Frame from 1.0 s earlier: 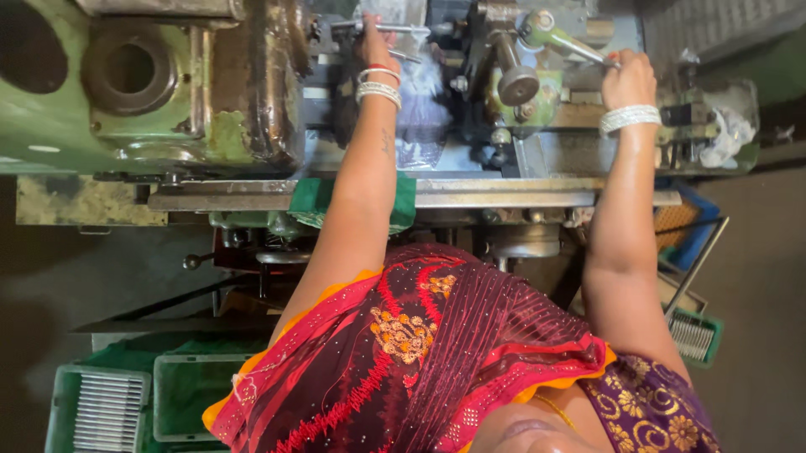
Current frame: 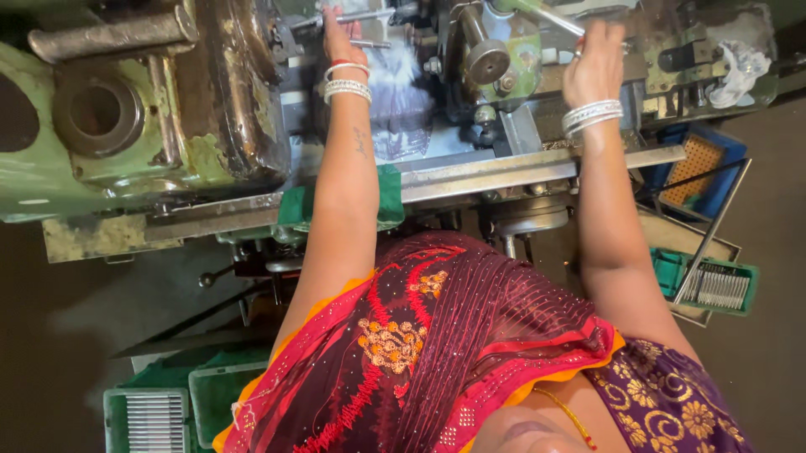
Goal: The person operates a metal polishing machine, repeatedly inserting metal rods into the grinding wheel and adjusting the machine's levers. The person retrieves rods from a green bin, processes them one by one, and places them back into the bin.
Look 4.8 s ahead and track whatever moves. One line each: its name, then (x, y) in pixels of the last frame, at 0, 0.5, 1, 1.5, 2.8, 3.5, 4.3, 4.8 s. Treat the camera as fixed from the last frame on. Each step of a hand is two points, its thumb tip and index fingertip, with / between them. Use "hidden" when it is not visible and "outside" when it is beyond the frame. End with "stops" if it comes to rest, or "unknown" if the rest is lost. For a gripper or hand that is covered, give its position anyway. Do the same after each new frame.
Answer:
metal rod with clamp collar: (365, 44) (298, 179) (237, 302) (181, 415) (321, 288) (325, 299) (316, 320) (271, 374)
tailstock lever with black knob: (549, 16) (574, 15) stops
flat metal snap gauge: hidden hidden hidden hidden (341, 282) (341, 287) (348, 347) (443, 252)
left hand: outside (420, 35)/(397, 31) (262, 178)/(247, 186) (187, 394)/(170, 413) (297, 266)/(316, 257) (288, 280)/(309, 275) (282, 308)/(299, 303) (268, 347)/(266, 354)
right hand: (579, 40)/(580, 24) (720, 104)/(706, 98) (454, 221)/(450, 204) (445, 197)/(448, 198) (360, 279)/(340, 277) (362, 269)/(337, 268) (369, 336)/(343, 333) (436, 247)/(443, 240)

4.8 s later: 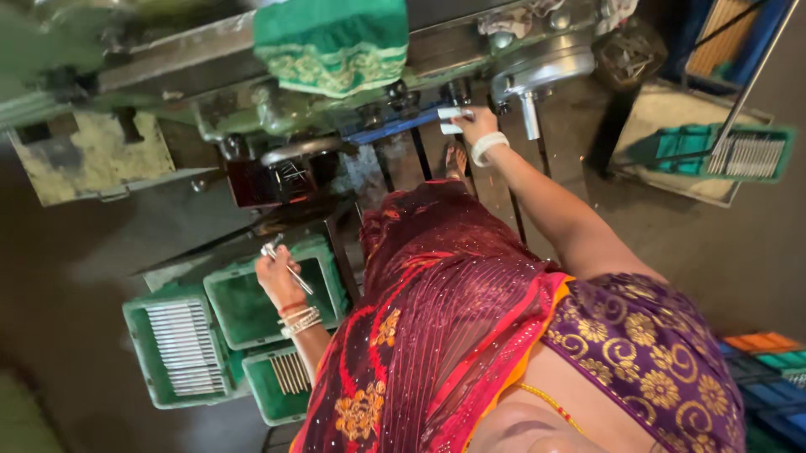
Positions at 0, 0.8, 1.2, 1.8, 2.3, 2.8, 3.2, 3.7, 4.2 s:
metal rod with clamp collar: (288, 268) (265, 215) (272, 188) (268, 219) (269, 225) (264, 209) (276, 170) (299, 140) (311, 131)
left hand: (280, 242)/(279, 249) (260, 184)/(269, 194) (269, 157)/(278, 168) (271, 193)/(286, 207) (271, 203)/(284, 218) (271, 185)/(279, 202) (283, 148)/(290, 167) (309, 117)/(314, 138) (319, 105)/(324, 133)

